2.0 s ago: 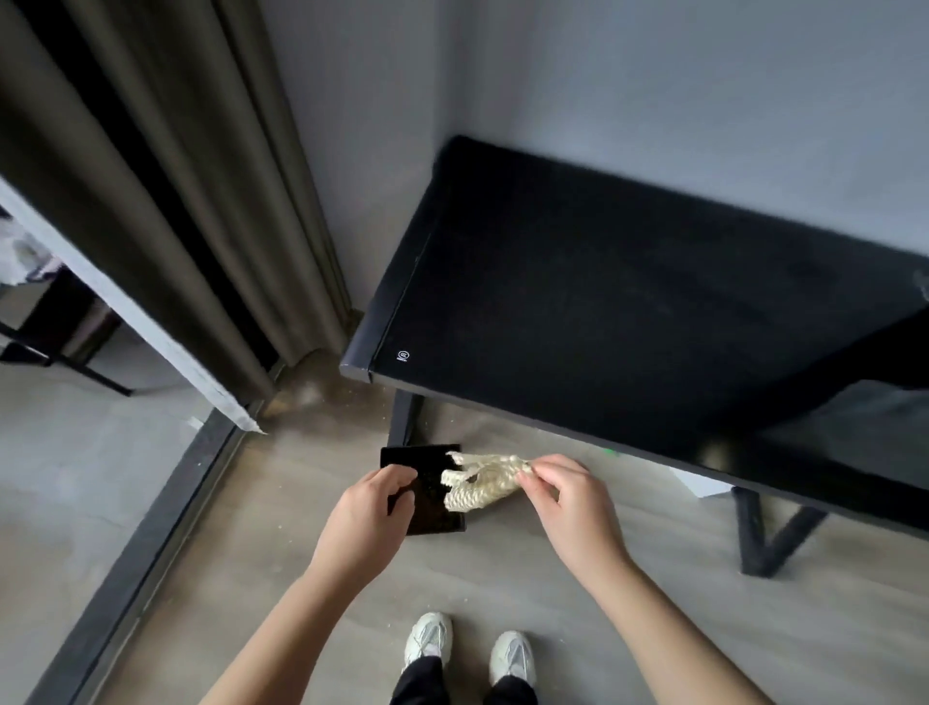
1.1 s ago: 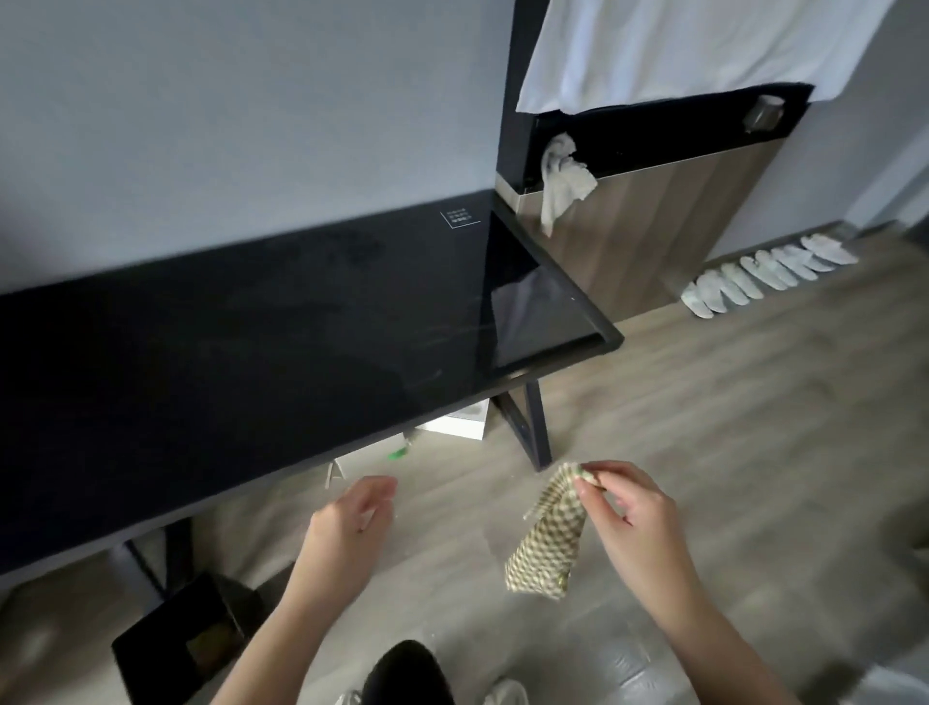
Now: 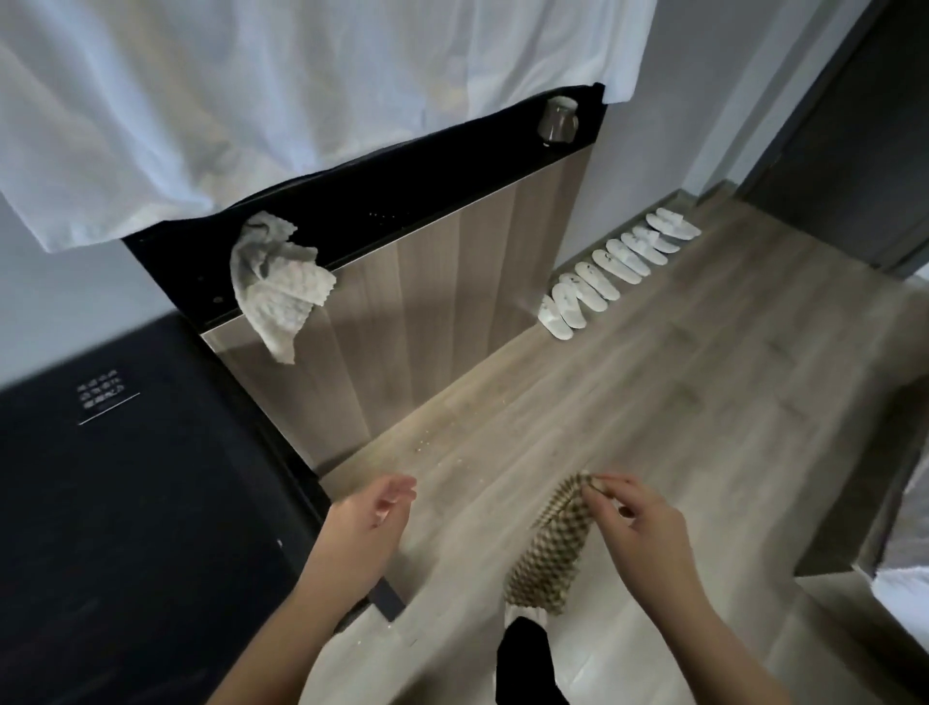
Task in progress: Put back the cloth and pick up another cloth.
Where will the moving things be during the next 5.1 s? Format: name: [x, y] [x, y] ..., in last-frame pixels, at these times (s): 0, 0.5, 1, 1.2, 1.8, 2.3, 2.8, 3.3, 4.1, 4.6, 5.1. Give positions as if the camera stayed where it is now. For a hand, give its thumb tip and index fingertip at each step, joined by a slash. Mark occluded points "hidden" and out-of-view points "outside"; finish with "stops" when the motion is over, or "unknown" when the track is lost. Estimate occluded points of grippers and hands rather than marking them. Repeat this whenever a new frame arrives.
yellow-green checkered cloth: [553, 545] [535, 306] [455, 222] [457, 213] [436, 207] [399, 247] [372, 239] stops
light grey textured cloth: [276, 283] [276, 283] [276, 283] [276, 283] [276, 283] [276, 283] [276, 283] [276, 283] [294, 274] [337, 269] [410, 312]
left hand: [407, 497]/[422, 481] [438, 373]/[447, 358] [474, 248]/[444, 213] [471, 240]/[464, 244] [443, 234]/[431, 242] [393, 221]/[388, 223] [367, 249]/[362, 236] [369, 252]/[353, 231] [299, 267]/[299, 283] [298, 265]/[293, 274] [324, 330]/[324, 328]
right hand: [582, 496]/[576, 491] [537, 292]/[530, 294] [473, 172]/[462, 173] [466, 143]/[456, 148] [455, 153]/[449, 157] [400, 236]/[398, 227] [395, 240]/[379, 222] [386, 246]/[364, 222] [315, 288]/[309, 273] [368, 211]/[343, 210] [452, 241]/[435, 242]

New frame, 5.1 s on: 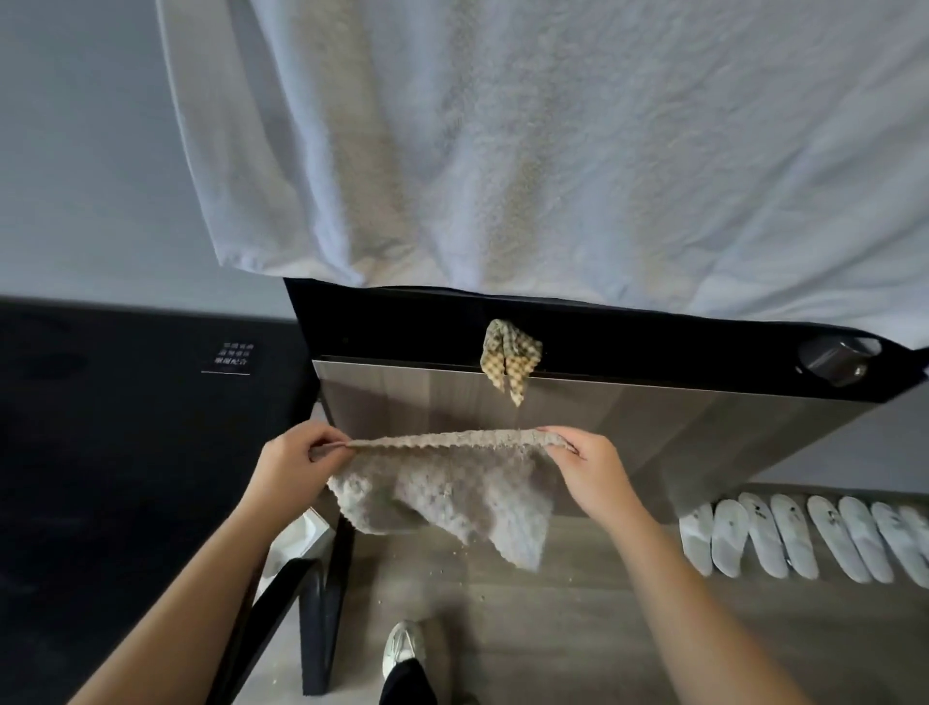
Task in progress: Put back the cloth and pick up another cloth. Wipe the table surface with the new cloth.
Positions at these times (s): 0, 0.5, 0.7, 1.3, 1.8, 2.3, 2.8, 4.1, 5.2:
light grey textured cloth: [450, 487] [276, 510] [130, 462] [61, 564] [100, 543] [117, 533] [104, 534] [166, 541] [166, 533]
left hand: [351, 451]/[350, 450] [108, 463]/[129, 455] outside outside [9, 504]/[12, 522] [25, 485]/[4, 496] [27, 524]/[1, 533] [172, 499]/[199, 465] [107, 515]/[107, 473]
right hand: [549, 445]/[532, 431] [386, 418]/[379, 441] [262, 382]/[270, 405] [173, 589]/[183, 618] [219, 507]/[229, 530] [237, 487]/[252, 486] [147, 553]/[178, 504] [210, 506]/[220, 470] [128, 560]/[145, 508]

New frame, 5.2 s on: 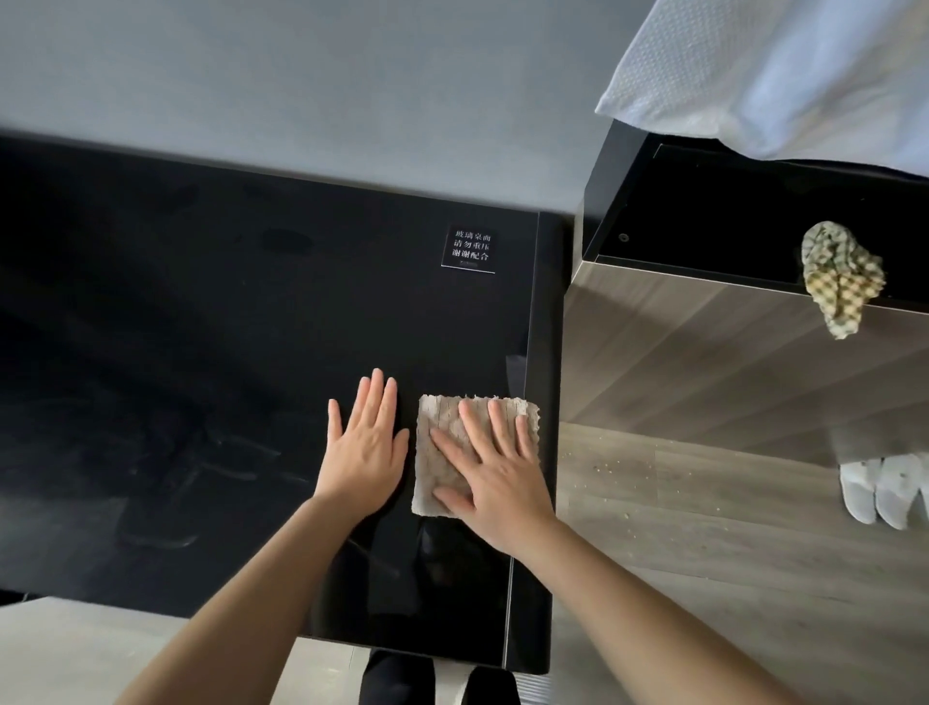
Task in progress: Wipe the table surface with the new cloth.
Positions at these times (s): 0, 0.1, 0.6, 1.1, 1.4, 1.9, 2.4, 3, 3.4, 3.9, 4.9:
light grey textured cloth: [475, 454] [475, 441] [516, 283] [424, 225] [426, 220] [437, 225] [390, 260] [472, 301] [488, 310] [490, 298] [456, 289]
left hand: [403, 426]/[386, 378] [400, 410]/[384, 363] [367, 264]/[355, 226] [351, 254]/[347, 224] [344, 251]/[343, 221] [330, 249]/[331, 216] [314, 273]/[304, 242] [328, 309]/[318, 276] [328, 310]/[318, 275] [328, 310]/[316, 274] [320, 309]/[313, 273]
right hand: [439, 477]/[439, 422] [450, 457]/[446, 416] [496, 286]/[507, 266] [390, 226]/[407, 202] [407, 222]/[403, 214] [430, 230]/[425, 222] [359, 265]/[362, 241] [466, 317]/[455, 290] [483, 329]/[469, 301] [473, 301]/[472, 280] [446, 285]/[429, 271]

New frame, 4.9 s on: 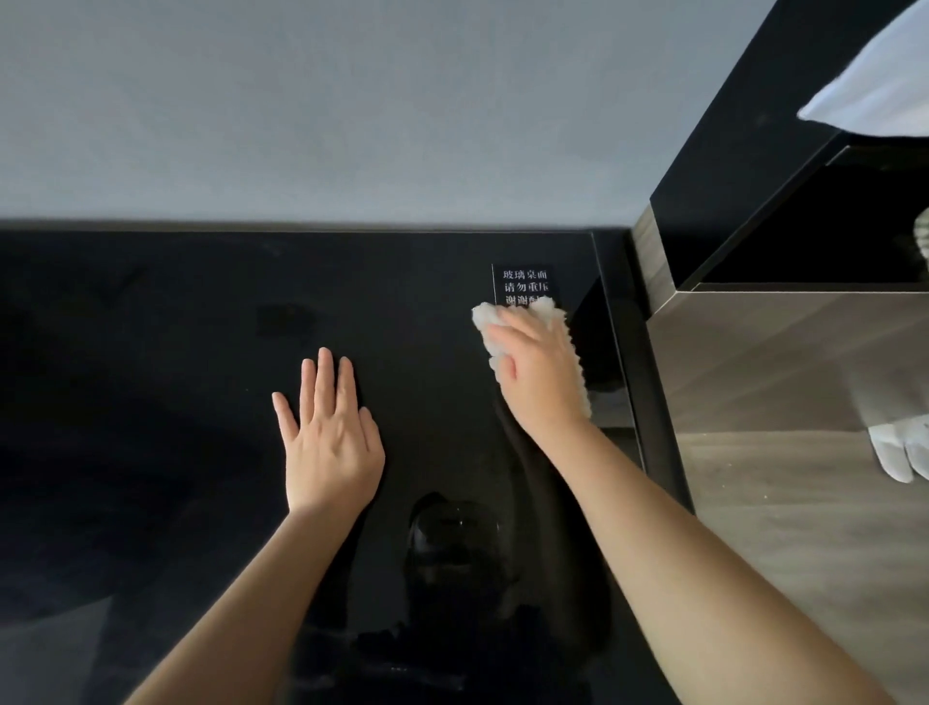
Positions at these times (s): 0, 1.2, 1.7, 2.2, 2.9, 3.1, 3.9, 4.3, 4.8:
light grey textured cloth: [528, 352] [682, 518] outside outside outside outside [482, 624] [479, 646] [490, 692]
left hand: [357, 408]/[336, 360] [422, 479]/[395, 427] [443, 552]/[419, 492] [426, 613]/[410, 540] [411, 694]/[413, 611] outside/[525, 701] [500, 648]/[476, 568] [501, 682]/[476, 603] outside/[487, 645]
right hand: [517, 350]/[487, 331] [694, 545]/[663, 497] outside/[632, 699] outside outside outside/[632, 660] [590, 598]/[588, 539] [590, 589]/[588, 527] [586, 587]/[585, 526]

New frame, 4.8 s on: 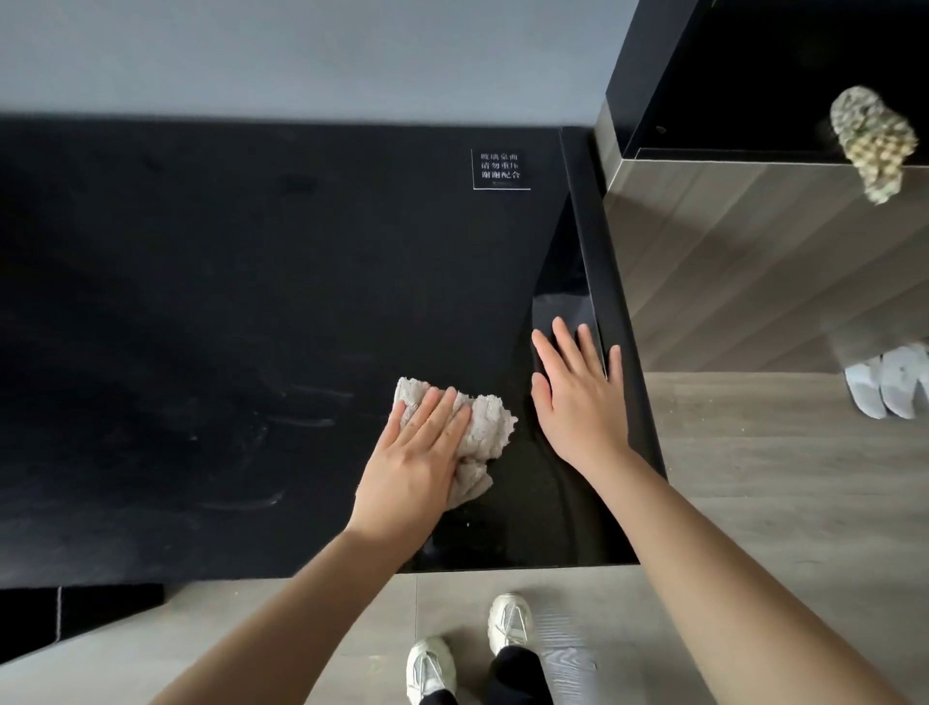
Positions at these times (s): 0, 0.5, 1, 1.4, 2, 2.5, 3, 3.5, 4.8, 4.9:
light grey textured cloth: [456, 433] [456, 287] [449, 189] [427, 147] [418, 154] [388, 149] [381, 154] [396, 208] [396, 384] [390, 430]
left hand: [464, 452]/[456, 409] [453, 303]/[452, 263] [454, 193]/[446, 167] [448, 152]/[443, 123] [427, 154]/[423, 142] [398, 147]/[394, 134] [394, 152]/[390, 143] [405, 202]/[404, 189] [406, 381]/[404, 353] [405, 432]/[406, 397]
right hand: [538, 376]/[539, 334] [527, 265]/[531, 229] [496, 173]/[492, 148] [482, 149]/[483, 134] [475, 165]/[480, 145] [453, 177]/[464, 154] [456, 180]/[465, 156] [455, 234]/[471, 205] [452, 344]/[465, 306] [454, 343]/[466, 304]

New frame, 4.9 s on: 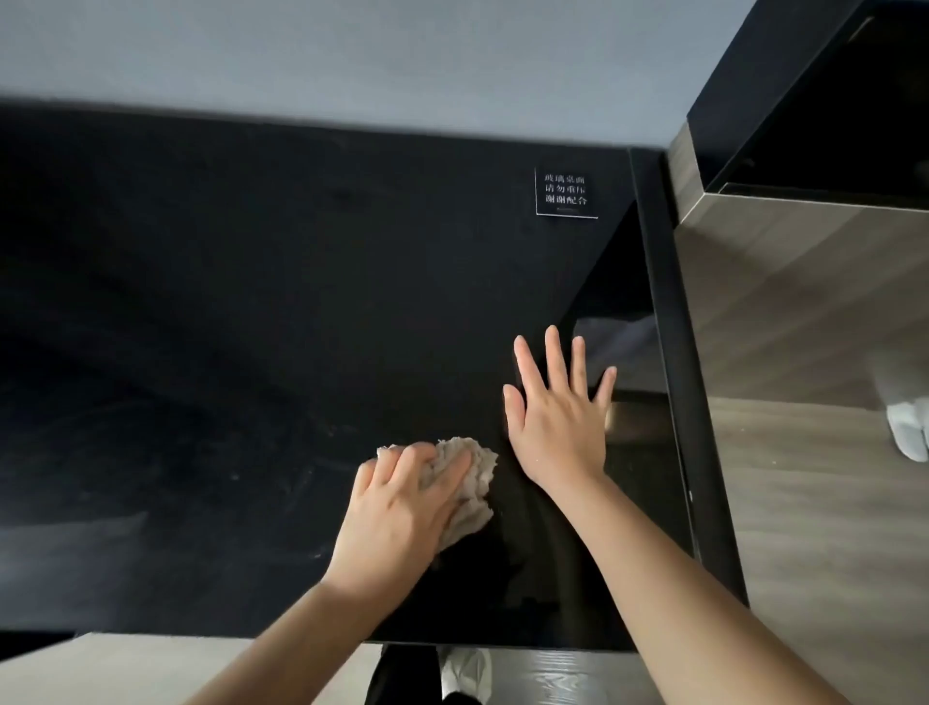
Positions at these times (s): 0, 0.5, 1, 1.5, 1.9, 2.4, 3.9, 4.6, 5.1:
light grey textured cloth: [446, 487] [450, 520] [420, 475] [436, 506] [424, 501] [393, 554] [343, 477] [366, 398] [359, 297]
left hand: [463, 493]/[462, 449] [467, 537]/[465, 481] [424, 476]/[428, 445] [463, 509]/[451, 488] [440, 498]/[434, 478] [410, 554]/[403, 515] [341, 476]/[353, 443] [362, 395]/[379, 370] [358, 289]/[374, 275]
right hand: [512, 388]/[526, 344] [513, 385]/[526, 336] [512, 383]/[525, 337] [509, 453]/[517, 399] [505, 470]/[514, 419] [475, 489]/[490, 435] [458, 460]/[471, 407] [441, 425]/[456, 377] [429, 287]/[449, 255]

